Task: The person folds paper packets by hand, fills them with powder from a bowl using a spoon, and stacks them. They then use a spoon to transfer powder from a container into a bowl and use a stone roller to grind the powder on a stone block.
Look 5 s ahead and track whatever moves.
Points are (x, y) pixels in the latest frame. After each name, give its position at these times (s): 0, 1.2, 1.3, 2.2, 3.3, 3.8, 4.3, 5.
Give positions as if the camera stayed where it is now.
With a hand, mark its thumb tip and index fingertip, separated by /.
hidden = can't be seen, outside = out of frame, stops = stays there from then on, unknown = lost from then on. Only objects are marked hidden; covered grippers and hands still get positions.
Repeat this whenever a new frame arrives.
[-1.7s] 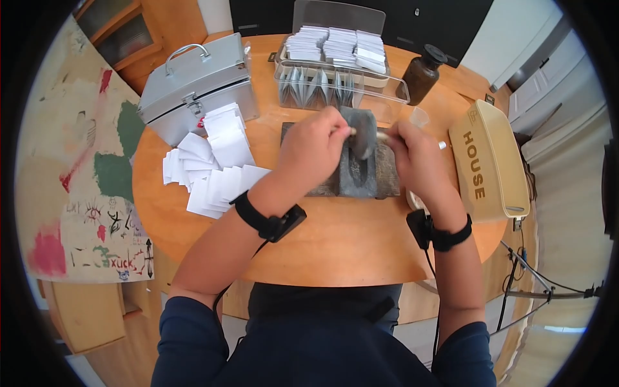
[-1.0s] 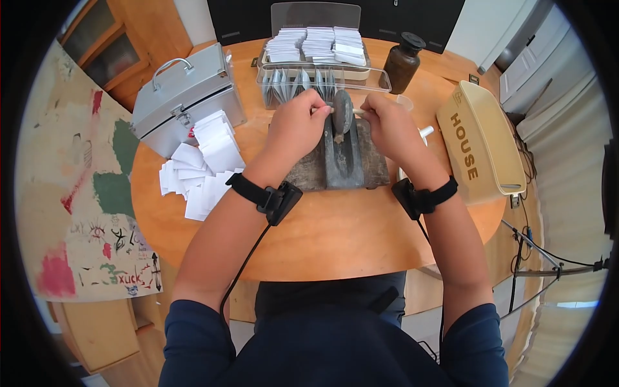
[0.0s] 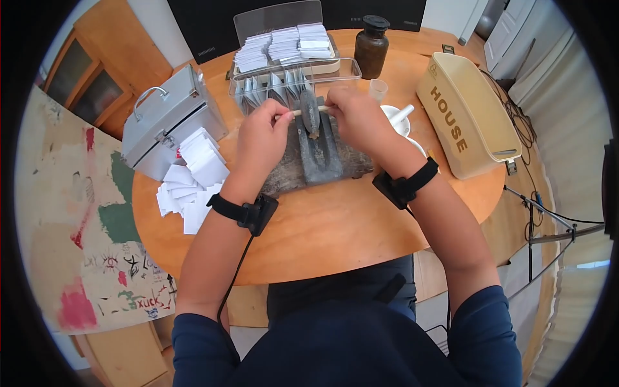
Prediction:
stone grinding wheel with wooden axle: (309, 111) (310, 109) (313, 119) (313, 123) (322, 153) (317, 144) (316, 139) (314, 133)
left hand: (287, 114)/(284, 115) (289, 109)/(285, 112) (287, 121)/(284, 123) (293, 124)/(287, 125) (296, 163)/(292, 164) (293, 150)/(288, 153) (295, 142)/(288, 146) (293, 135)/(287, 140)
right hand: (334, 108)/(333, 105) (336, 106)/(334, 104) (334, 114)/(334, 112) (337, 117)/(337, 116) (351, 155)/(350, 152) (342, 143)/(340, 141) (339, 135)/(340, 133) (339, 132)/(338, 131)

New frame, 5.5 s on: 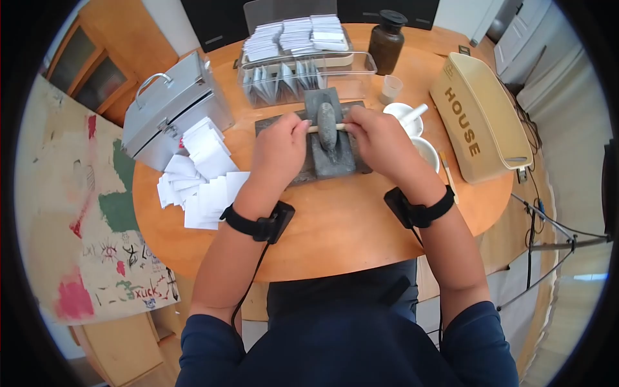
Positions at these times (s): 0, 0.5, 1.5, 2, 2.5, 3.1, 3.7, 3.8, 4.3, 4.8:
stone grinding wheel with wooden axle: (327, 127) (328, 131) (324, 127) (322, 99) (330, 130) (325, 90) (324, 95) stops
left hand: (305, 125)/(299, 134) (305, 127)/(295, 139) (298, 126)/(293, 137) (294, 94)/(292, 104) (305, 133)/(300, 135) (328, 110)/(314, 80) (325, 107)/(315, 78) (325, 110)/(317, 83) (324, 108)/(316, 79) (322, 113)/(315, 85)
right hand: (351, 127)/(354, 127) (353, 130)/(355, 130) (346, 125)/(349, 126) (340, 95)/(344, 95) (350, 130)/(351, 127) (330, 97)/(337, 86) (327, 97)/(326, 77) (326, 103)/(325, 85) (326, 96)/(327, 77) (324, 95)/(325, 74)

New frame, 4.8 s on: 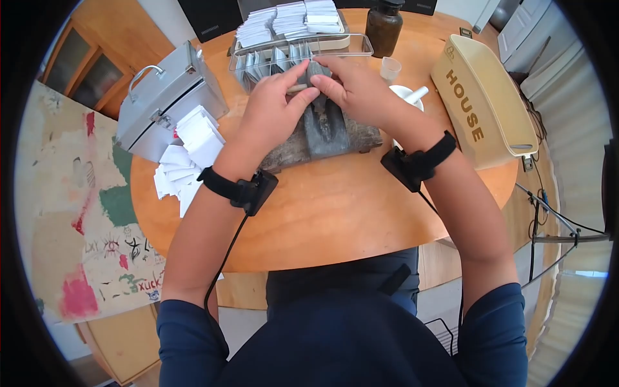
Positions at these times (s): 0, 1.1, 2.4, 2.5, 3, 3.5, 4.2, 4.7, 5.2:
stone grinding wheel with wooden axle: (317, 82) (315, 79) (319, 95) (319, 94) (313, 86) (318, 91) (317, 95) (319, 103) (321, 109)
left hand: (313, 100)/(306, 72) (309, 91)/(304, 61) (314, 106)/(307, 73) (312, 104)/(307, 72) (309, 93)/(304, 68) (310, 96)/(306, 71) (313, 92)/(310, 75) (312, 94)/(311, 76) (318, 99)/(317, 84)
right hand: (314, 82)/(316, 61) (312, 80)/(315, 65) (316, 93)/(318, 74) (317, 92)/(319, 75) (309, 80)/(315, 72) (313, 82)/(319, 78) (312, 77)/(321, 83) (315, 80)/(321, 89) (320, 82)/(322, 95)

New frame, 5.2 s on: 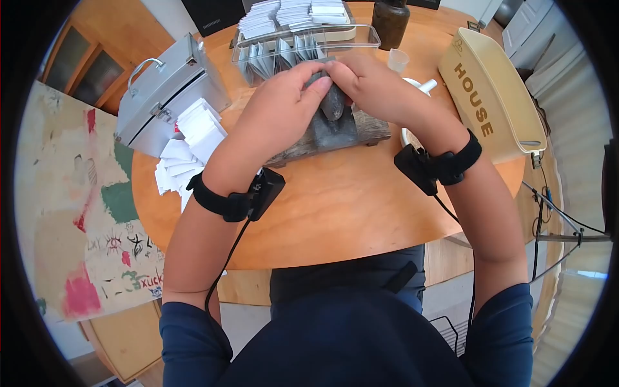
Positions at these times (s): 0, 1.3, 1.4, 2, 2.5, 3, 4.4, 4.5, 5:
stone grinding wheel with wooden axle: (330, 95) (325, 84) (322, 79) (324, 78) (322, 73) (323, 79) (329, 101) stops
left hand: (326, 84)/(325, 69) (308, 83)/(305, 79) (306, 79)/(303, 77) (308, 77)/(304, 77) (307, 73)/(303, 73) (307, 79)/(301, 81) (312, 107)/(310, 105) (310, 109)/(307, 106) (303, 113)/(307, 96)
right hand: (328, 67)/(330, 81) (319, 70)/(332, 64) (328, 68)/(336, 70) (341, 74)/(342, 72) (339, 70)/(340, 68) (341, 77)/(341, 78) (349, 102)/(347, 96) (348, 103)/(345, 96) (355, 121)/(359, 80)

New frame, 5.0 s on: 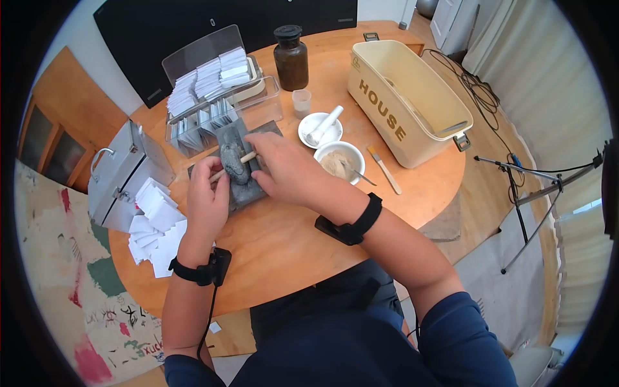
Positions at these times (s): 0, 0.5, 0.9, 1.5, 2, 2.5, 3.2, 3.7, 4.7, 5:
left hand: (222, 177)/(221, 162) (222, 182)/(214, 156) (224, 184)/(216, 159) (232, 169)/(221, 148) (226, 187)/(211, 161) (212, 168)/(204, 144) (217, 180)/(215, 168) (215, 174)/(217, 169) unknown
right hand: (259, 174)/(252, 139) (277, 207)/(268, 177) (276, 202)/(268, 186) (252, 157)/(253, 149) (266, 159)/(262, 149) (261, 152)/(256, 137) (263, 149)/(261, 145) (261, 153)/(253, 143) (259, 156)/(258, 149) (258, 155)/(257, 149)

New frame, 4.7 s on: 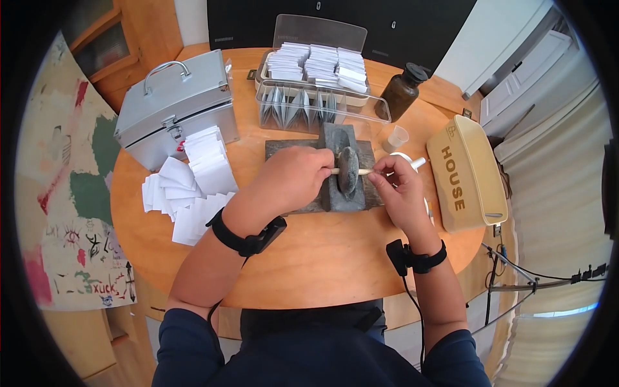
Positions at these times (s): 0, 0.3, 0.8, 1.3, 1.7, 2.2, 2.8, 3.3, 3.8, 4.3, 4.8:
stone grinding wheel with wooden axle: (348, 171) (350, 171) (349, 171) (351, 172) (349, 170) (355, 149) (352, 153) (348, 145) (348, 144) (348, 143) (350, 151)
right hand: (371, 176)/(374, 170) (372, 175)/(375, 170) (371, 177)/(372, 171) (373, 177)/(374, 173) (374, 176)/(375, 173) (377, 156)/(376, 149) (376, 161)/(366, 150) (372, 149)/(363, 142) (374, 151)/(364, 139) (372, 152)/(363, 144) (375, 162)/(365, 150)

